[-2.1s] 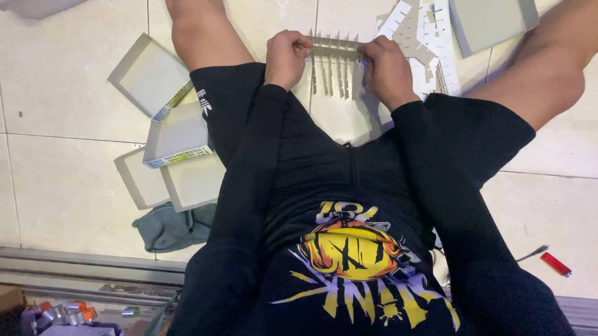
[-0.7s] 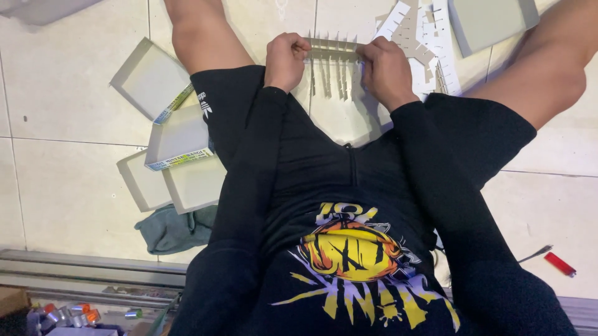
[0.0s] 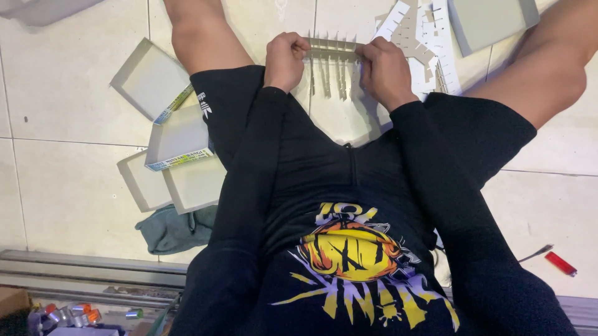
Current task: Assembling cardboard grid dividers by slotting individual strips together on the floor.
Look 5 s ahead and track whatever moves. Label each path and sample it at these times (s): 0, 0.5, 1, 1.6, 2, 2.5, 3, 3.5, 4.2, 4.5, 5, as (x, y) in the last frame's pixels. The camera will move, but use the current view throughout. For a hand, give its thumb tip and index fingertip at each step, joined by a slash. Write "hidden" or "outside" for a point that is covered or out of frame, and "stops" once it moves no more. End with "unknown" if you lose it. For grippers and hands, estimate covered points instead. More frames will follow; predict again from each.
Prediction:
left hand: (293, 54)/(309, 50) (293, 56)/(309, 53) (291, 54)/(307, 52) (300, 58)/(310, 59) (300, 56)/(308, 56) (297, 55)/(309, 57) (299, 55)/(310, 57) (300, 57)/(310, 59) (291, 57)/(307, 59) (292, 56)/(309, 59) (308, 55)/(316, 52)
right hand: (369, 57)/(357, 53) (371, 59)/(357, 53) (369, 61)/(356, 55) (364, 60)/(356, 58) (365, 60)/(356, 60) (366, 60)/(358, 60) (348, 90)/(341, 87) (353, 87)/(340, 82) (334, 91)/(348, 92) (342, 88)/(350, 92) (347, 83)/(352, 85)

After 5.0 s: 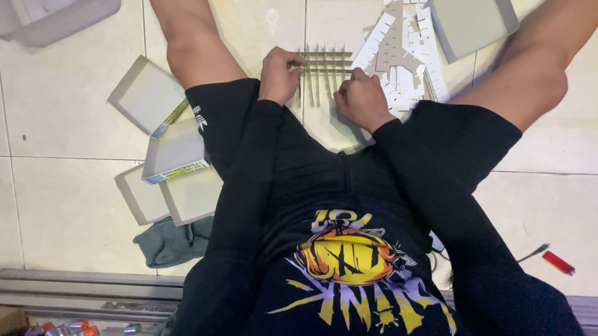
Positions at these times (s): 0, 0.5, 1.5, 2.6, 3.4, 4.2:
left hand: (299, 67)/(307, 64) (300, 69)/(310, 65) (279, 71)/(291, 71) (282, 73)/(297, 75) (282, 73)/(297, 75) (287, 72)/(300, 78)
right hand: (338, 92)/(342, 94) (356, 84)/(357, 82) (349, 72)/(347, 71) (348, 70)/(346, 69) (343, 77)/(343, 75) (347, 81)/(339, 79)

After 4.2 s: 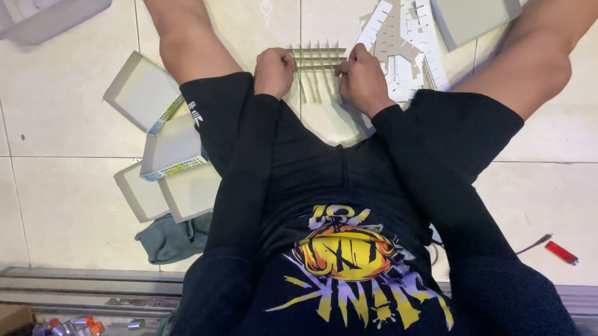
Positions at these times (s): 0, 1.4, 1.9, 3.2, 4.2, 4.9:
left hand: (283, 64)/(296, 70) (286, 68)/(295, 72) (287, 68)/(296, 73) (291, 65)/(278, 58) (285, 74)/(292, 69) (286, 72)/(292, 74)
right hand: (345, 72)/(337, 71) (349, 66)/(340, 65) (342, 66)/(340, 65) (402, 42)/(407, 42) (350, 68)/(339, 67) (347, 71)/(336, 70)

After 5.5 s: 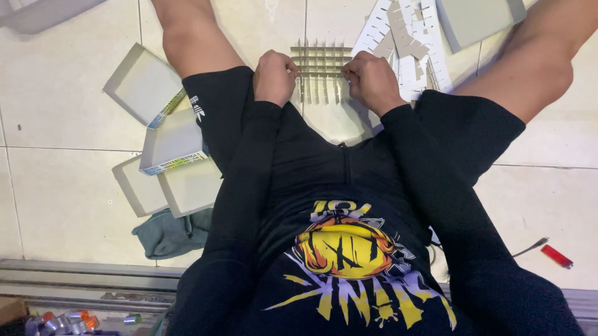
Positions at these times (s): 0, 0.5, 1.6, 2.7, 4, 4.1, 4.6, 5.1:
left hand: (286, 71)/(296, 76) (304, 77)/(292, 60) (297, 77)/(291, 62) (296, 70)/(286, 55) (297, 70)/(291, 66) (298, 70)/(295, 69) (296, 79)/(296, 81) (293, 80)/(293, 82)
right hand: (351, 73)/(342, 71) (351, 73)/(344, 72) (349, 74)/(348, 74) (410, 46)/(409, 42) (366, 84)/(345, 56) (347, 83)/(344, 67) (348, 80)/(346, 80) (347, 81)/(345, 80)

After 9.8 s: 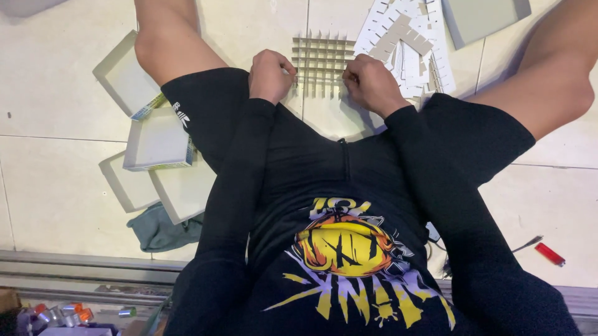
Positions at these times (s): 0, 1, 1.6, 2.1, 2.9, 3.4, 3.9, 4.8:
right hand: (350, 80)/(348, 84) (347, 81)/(346, 84) (349, 80)/(347, 83) (350, 80)/(348, 82) (358, 70)/(352, 69) (356, 73)/(351, 74) (356, 73)/(350, 65) (332, 84)/(324, 82)

